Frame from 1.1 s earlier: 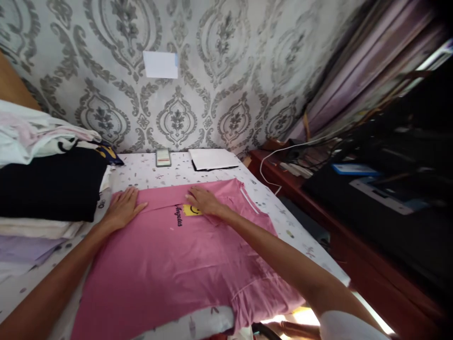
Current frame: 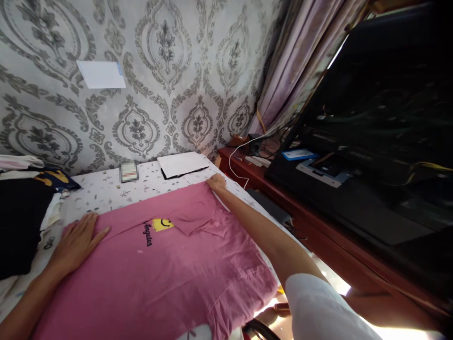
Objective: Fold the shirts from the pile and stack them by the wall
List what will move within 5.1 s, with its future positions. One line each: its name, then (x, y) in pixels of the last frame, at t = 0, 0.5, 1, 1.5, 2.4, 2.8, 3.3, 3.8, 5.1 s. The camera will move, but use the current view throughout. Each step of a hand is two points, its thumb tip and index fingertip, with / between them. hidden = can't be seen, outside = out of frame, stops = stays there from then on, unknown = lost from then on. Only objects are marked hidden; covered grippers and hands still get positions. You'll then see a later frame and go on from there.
pink T-shirt with yellow smiley print: (163, 255) (160, 256) (161, 258) (163, 256) (163, 266) (163, 266) (163, 264) (165, 264) (156, 266)
left hand: (100, 233)/(100, 217) (144, 228)/(146, 214) (197, 228)/(204, 229) (208, 244)/(212, 243) (176, 238)/(180, 241) (169, 240)/(173, 242) (178, 232)/(180, 228) (164, 242)/(169, 237) outside/(162, 321)
right hand: (207, 181)/(208, 182) (209, 182)/(205, 178) (209, 182)/(203, 181) (209, 181)/(203, 181) (196, 228)/(188, 221) (205, 247)/(195, 237) (193, 237)/(193, 240) (190, 243)/(192, 247) (262, 335)/outside

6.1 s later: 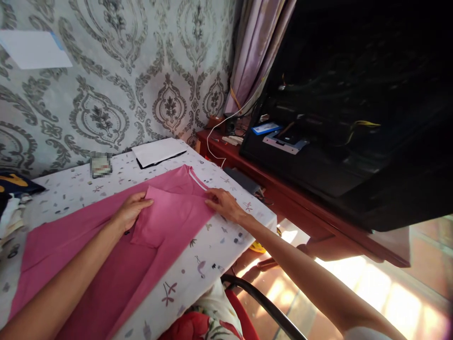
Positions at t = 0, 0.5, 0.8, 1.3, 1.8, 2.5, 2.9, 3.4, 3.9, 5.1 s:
pink T-shirt with yellow smiley print: (131, 241) (140, 230) (141, 227) (142, 224) (142, 223) (139, 224) (135, 228) (135, 228) (135, 226) (131, 221)
left hand: (160, 202)/(158, 198) (171, 184)/(166, 183) unknown
right hand: (207, 201)/(203, 195) (216, 203)/(213, 202) (217, 206)/(219, 208) (217, 200)/(221, 204) (217, 203)/(216, 202) (214, 211)/(205, 200) (227, 204)/(216, 208) (203, 211)/(194, 211) (210, 209)/(212, 207) (195, 179)/(197, 177)

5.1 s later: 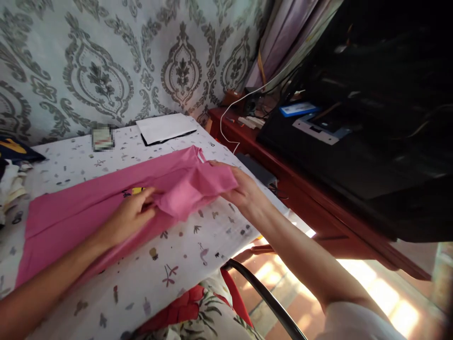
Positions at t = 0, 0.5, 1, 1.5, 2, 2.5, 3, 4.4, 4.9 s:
pink T-shirt with yellow smiley print: (133, 203) (137, 206) (141, 203) (142, 202) (137, 208) (138, 210) (140, 213) (144, 199) (143, 196)
left hand: (160, 208)/(167, 195) (159, 198)/(159, 189) (158, 188)/(166, 178) (158, 169)/(157, 168) (211, 245)/(213, 247) (179, 211)/(184, 213) (168, 195)/(162, 197) (159, 167)/(154, 162) (160, 163)/(155, 163)
right hand: (206, 163)/(209, 161) (219, 171)/(217, 170) (226, 189)/(227, 193) (220, 179)/(218, 184) (223, 174)/(218, 174) (208, 196)/(208, 199) (202, 186)/(196, 187) (236, 191)/(231, 192) (229, 186)/(230, 189)

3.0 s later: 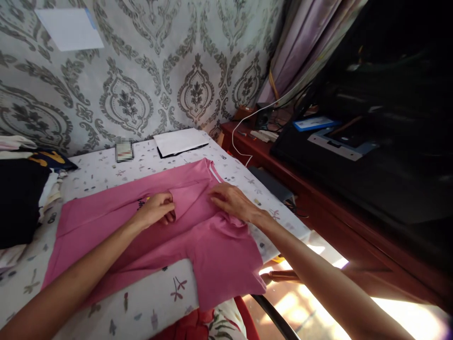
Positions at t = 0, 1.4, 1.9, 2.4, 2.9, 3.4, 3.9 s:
pink T-shirt with yellow smiley print: (152, 221) (157, 208) (156, 205) (156, 206) (153, 206) stops
left hand: (179, 205)/(173, 207) (172, 178)/(168, 173) (173, 175)/(168, 175) unknown
right hand: (212, 198)/(207, 199) (248, 205)/(243, 206) (241, 199)/(242, 203) (242, 192)/(243, 202) (239, 199)/(239, 197) (182, 183)/(178, 184) (182, 172)/(183, 168)

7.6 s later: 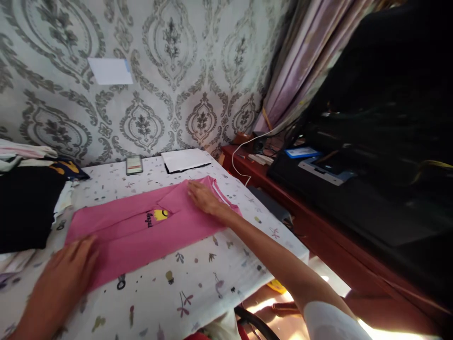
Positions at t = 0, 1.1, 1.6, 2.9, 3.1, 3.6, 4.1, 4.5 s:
left hand: (97, 258)/(106, 239) (186, 186)/(191, 183) (183, 187)/(189, 184) unknown
right hand: (190, 193)/(185, 187) (197, 185)/(194, 186) (201, 187)/(194, 178) (187, 199)/(187, 191) (191, 189)/(193, 182) (199, 186)/(203, 179) (183, 195)/(182, 187) (155, 218)/(152, 209)

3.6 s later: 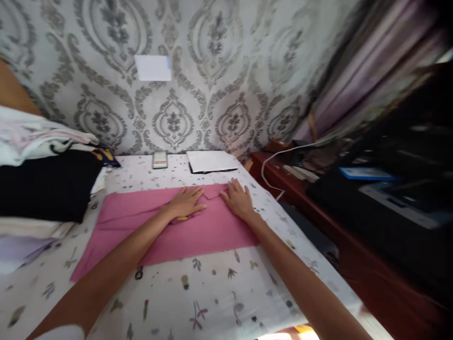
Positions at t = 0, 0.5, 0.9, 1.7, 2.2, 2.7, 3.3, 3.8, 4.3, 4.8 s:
pink T-shirt with yellow smiley print: (180, 223) (182, 220) (175, 221) (185, 218) (179, 220) (179, 220) (199, 217) stops
left hand: (207, 206)/(207, 192) (154, 205)/(155, 191) (110, 223)/(118, 215) (113, 196)/(117, 189) (113, 199)/(116, 194) (116, 194)/(124, 183) (177, 190)/(172, 190) (178, 182)/(177, 187) (174, 190)/(179, 185) (171, 200)/(176, 195)
right hand: (223, 191)/(228, 184) (205, 198)/(205, 189) (175, 217)/(173, 206) (71, 287)/(83, 269) (55, 289)/(73, 253) (86, 255)/(81, 259) (173, 232)/(176, 234) (184, 240)/(172, 224) (184, 240)/(175, 227) (180, 231)/(176, 223)

